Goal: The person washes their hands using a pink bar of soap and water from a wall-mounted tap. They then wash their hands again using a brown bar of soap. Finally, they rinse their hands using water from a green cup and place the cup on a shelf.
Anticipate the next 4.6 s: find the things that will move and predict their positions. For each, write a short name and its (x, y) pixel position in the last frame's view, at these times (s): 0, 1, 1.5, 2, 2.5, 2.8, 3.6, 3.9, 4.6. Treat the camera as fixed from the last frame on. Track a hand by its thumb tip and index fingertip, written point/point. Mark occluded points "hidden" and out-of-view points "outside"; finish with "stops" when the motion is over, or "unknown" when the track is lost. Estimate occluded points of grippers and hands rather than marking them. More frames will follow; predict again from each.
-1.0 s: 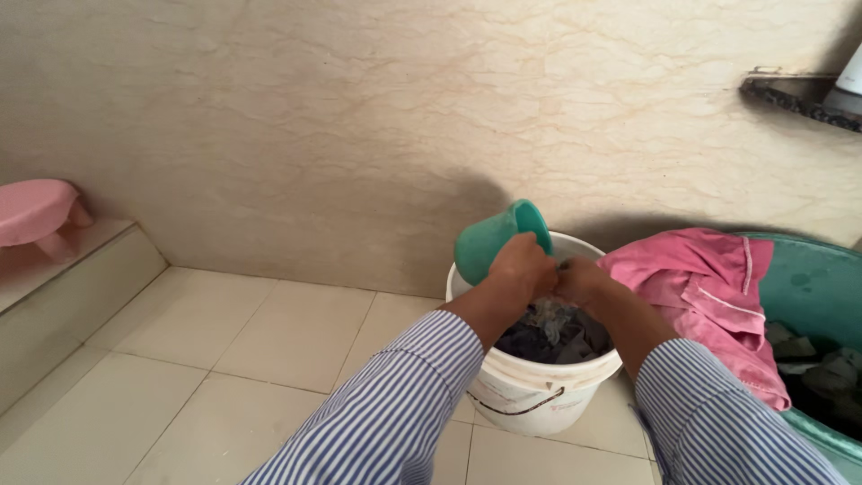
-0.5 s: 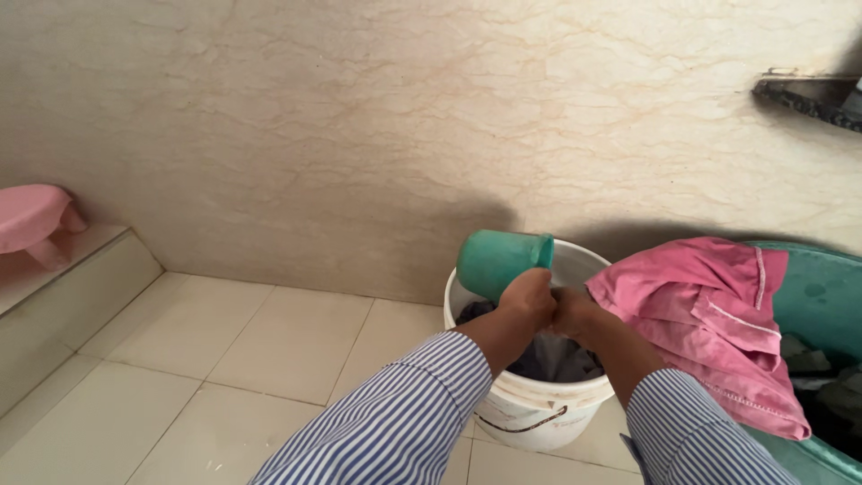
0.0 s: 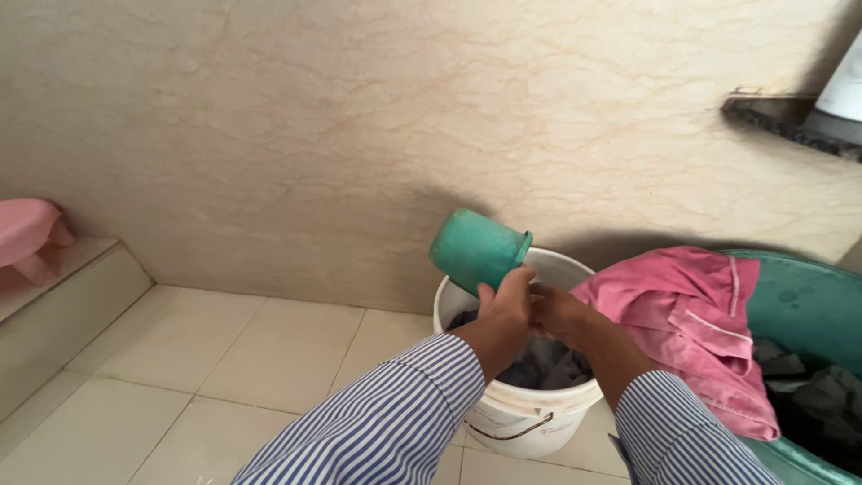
green plastic mug: (480, 252) outside outside outside outside outside outside outside outside
left hand: (526, 269)/(502, 277) (788, 164)/(834, 131) outside outside outside outside outside outside outside
right hand: (522, 305)/(519, 291) outside outside outside outside outside outside outside outside

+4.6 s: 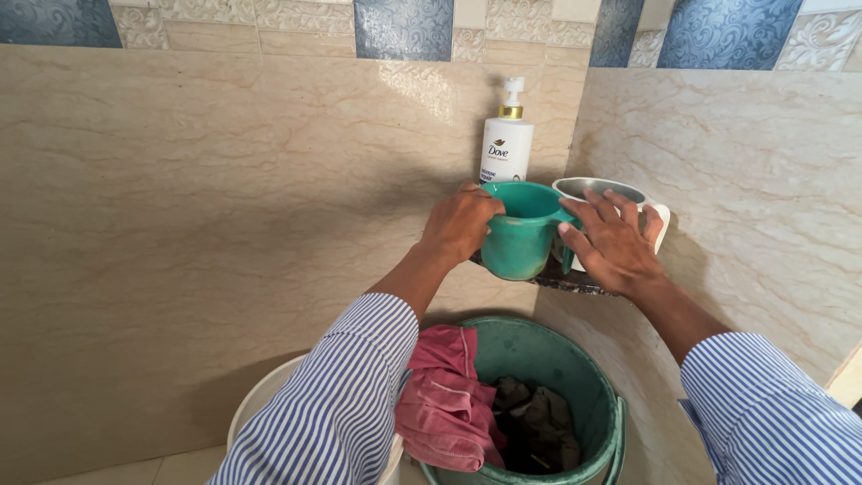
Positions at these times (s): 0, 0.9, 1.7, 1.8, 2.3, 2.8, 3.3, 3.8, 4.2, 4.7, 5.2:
green plastic mug: (519, 230) (520, 232) (519, 228) (519, 228) (516, 223) (512, 221) (510, 220) (510, 220) (510, 220) (500, 226) (506, 221)
left hand: (483, 231)/(499, 213) (505, 250)/(505, 198) (498, 242)/(502, 191) (500, 251)/(504, 194) (498, 241)/(499, 188) (500, 245)/(506, 185) (505, 242)/(503, 178) (485, 234)/(503, 181) (491, 247)/(496, 184) (497, 244)/(456, 198) (480, 254)/(458, 230)
right hand: (565, 232)/(568, 203) (548, 249)/(563, 199) (550, 256)/(564, 195) (552, 255)/(565, 196) (559, 254)/(572, 196) (561, 255)/(573, 196) (561, 250)/(578, 195) (581, 233)/(609, 190) (572, 234)/(602, 189) (537, 260)/(543, 204) (532, 262)/(537, 201)

